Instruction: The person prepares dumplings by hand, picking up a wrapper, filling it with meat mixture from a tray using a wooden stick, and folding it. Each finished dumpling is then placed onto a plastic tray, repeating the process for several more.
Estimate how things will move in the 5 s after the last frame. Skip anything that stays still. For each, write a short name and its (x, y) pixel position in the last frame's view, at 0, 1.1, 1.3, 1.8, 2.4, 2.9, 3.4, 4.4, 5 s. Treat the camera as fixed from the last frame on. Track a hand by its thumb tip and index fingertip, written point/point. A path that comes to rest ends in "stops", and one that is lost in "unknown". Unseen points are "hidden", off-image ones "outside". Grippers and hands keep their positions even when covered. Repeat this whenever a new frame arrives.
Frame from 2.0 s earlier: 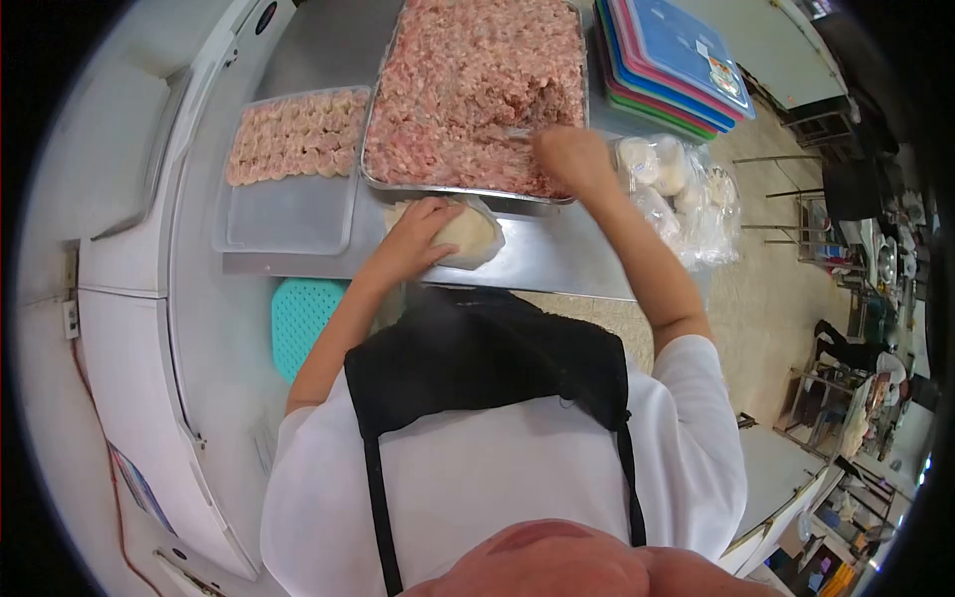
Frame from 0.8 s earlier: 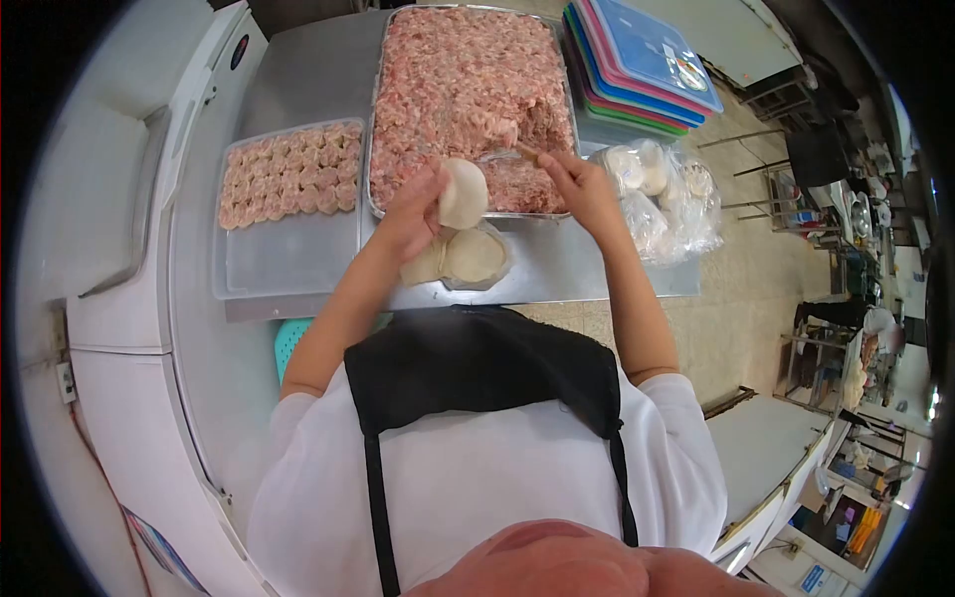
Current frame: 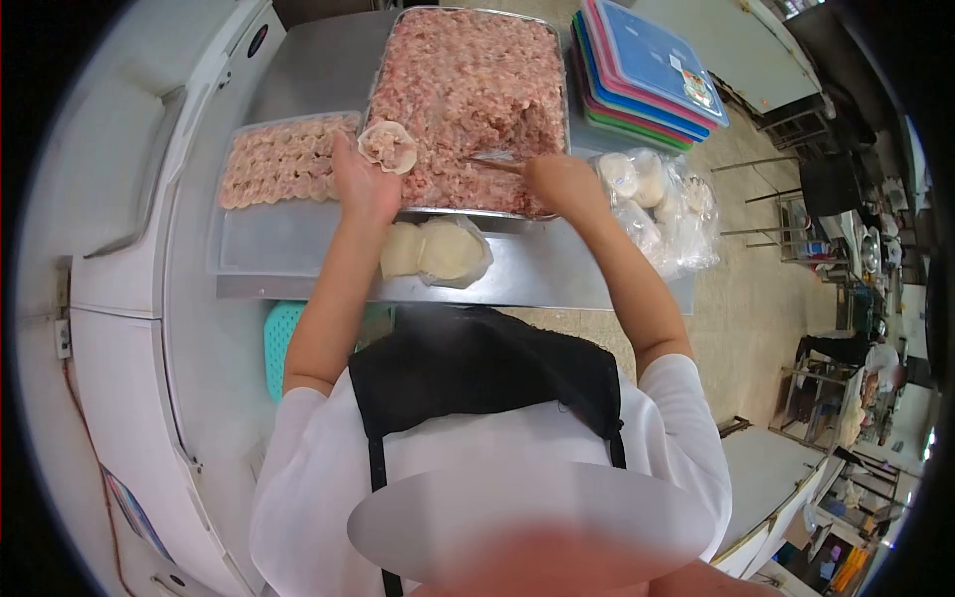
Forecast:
flat wooden stick: (500, 164) (528, 157) (503, 165) (538, 172) (488, 170) (414, 195) (502, 223) (492, 130) (513, 145)
dumpling wrapper with meat filling: (388, 146) (474, 140) (469, 157) (454, 158) (398, 167) (280, 202) (333, 205) stops
left hand: (333, 132)/(377, 119) (501, 164)/(505, 122) (487, 185)/(483, 157) (482, 176)/(466, 145) (424, 195)/(418, 152) (288, 221)/(277, 192) (339, 218)/(325, 178) (447, 259)/(448, 237) (448, 243)/(446, 239)
right hand: (528, 170)/(539, 177) (573, 172)/(560, 162) (550, 179)/(538, 167) (586, 175)/(584, 167) (535, 183)/(533, 165) (441, 223)/(446, 206) (517, 276)/(510, 265) (519, 137)/(524, 139) (531, 151)/(534, 151)

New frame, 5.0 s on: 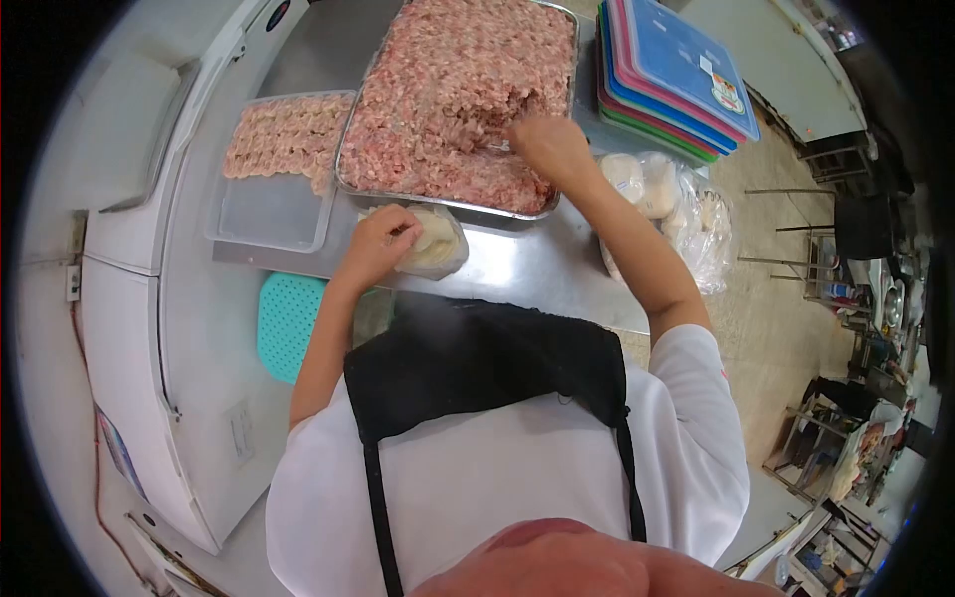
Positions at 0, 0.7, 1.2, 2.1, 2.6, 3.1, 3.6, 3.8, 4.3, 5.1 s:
flat wooden stick: (501, 134) (505, 132) (451, 137) (444, 155) (502, 124) (472, 182) (523, 174) (473, 189) (413, 154) (406, 180)
dumpling wrapper with meat filling: (430, 234) (408, 137) (404, 107) (421, 125) (422, 117) (441, 164) (427, 165) (432, 167) (358, 160) (278, 191)
left hand: (416, 233)/(416, 228) (395, 130)/(393, 122) (350, 73)/(411, 73) (365, 82)/(421, 93) (413, 117)/(431, 92) (454, 204)/(463, 170) (452, 192)/(447, 136) (449, 203)/(458, 166) (368, 181)/(364, 147) (279, 208)/(272, 175)
right hand: (520, 142)/(525, 143) (525, 144)/(527, 149) (486, 172)/(495, 160) (484, 199)/(487, 184) (537, 166)/(537, 168) (516, 208)/(510, 190) (570, 197)/(570, 185) (515, 220)/(514, 202) (462, 184)/(469, 159) (406, 211)/(418, 196)

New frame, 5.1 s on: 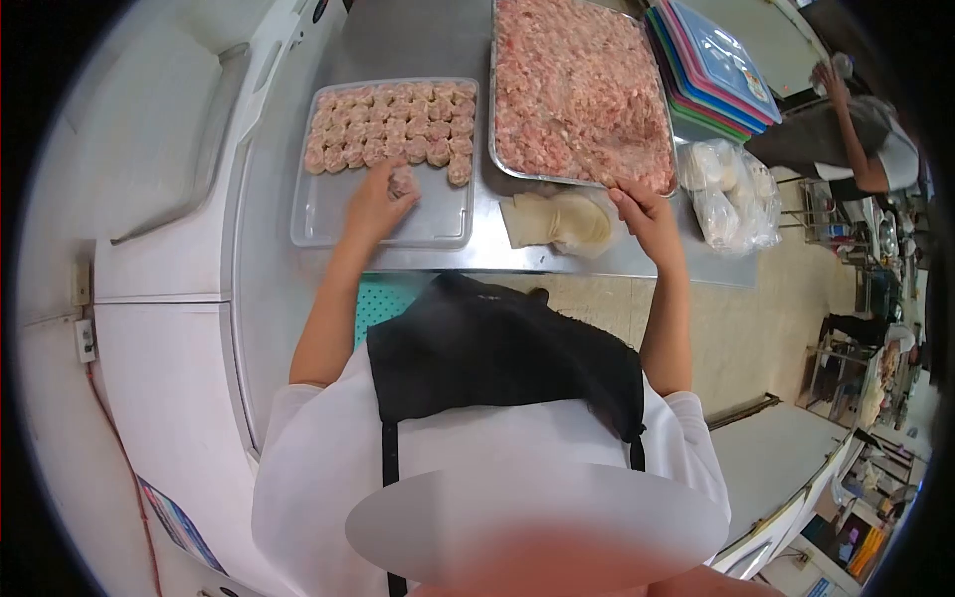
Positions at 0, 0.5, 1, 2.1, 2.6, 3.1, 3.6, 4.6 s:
flat wooden stick: (601, 166) (629, 137) (630, 113) (635, 163) (627, 178) (617, 193) (589, 196) (506, 200)
dumpling wrapper with meat filling: (401, 181) (439, 173) stops
dumpling wrapper with meat filling: (580, 222) (580, 222) (588, 222) (549, 169) (543, 156) (539, 185) (519, 163) (465, 172)
round dumpling wrapper: hidden hidden hidden hidden hidden hidden (551, 193) (541, 219)
left hand: (414, 198)/(399, 161) (452, 188)/(447, 135) (595, 239)/(599, 217) (546, 156)/(549, 148) (524, 148)/(536, 142) (528, 186)/(530, 176) (496, 171)/(505, 159) (400, 161)/(461, 136)
right hand: (613, 192)/(608, 180) (656, 166)/(653, 168) (646, 120)/(648, 122) (647, 167)/(650, 168) (632, 180)/(636, 179) (616, 202)/(606, 210) (571, 207)/(572, 215) (542, 237)/(542, 219)

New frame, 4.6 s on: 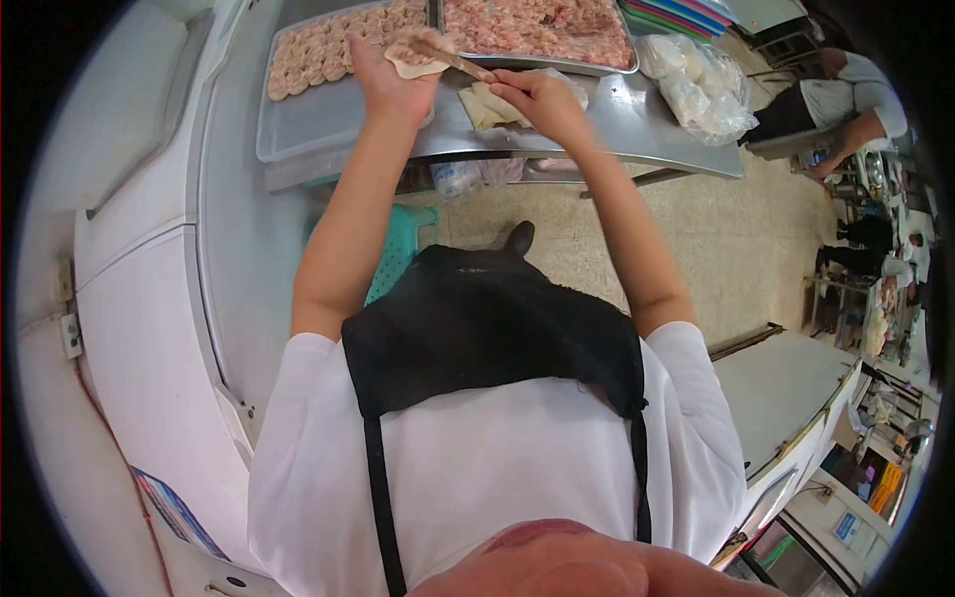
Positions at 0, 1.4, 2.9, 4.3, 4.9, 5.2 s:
flat wooden stick: (455, 61) (582, 2) (425, 34) (597, 29) (587, 28) (566, 27)
dumpling wrapper with meat filling: (416, 55) (527, 21) (388, 43) (377, 72) stops
left hand: (350, 37)/(406, 17) (558, 30)/(538, 19) (416, 57)/(404, 40) (373, 99)/(363, 69) (533, 11)/(532, 2) (550, 96)/(547, 81)
right hand: (495, 87)/(495, 79) (630, 26)/(622, 14) (494, 32)/(488, 20) (631, 42)/(636, 47) (611, 30)/(620, 36) (577, 33)/(585, 38)

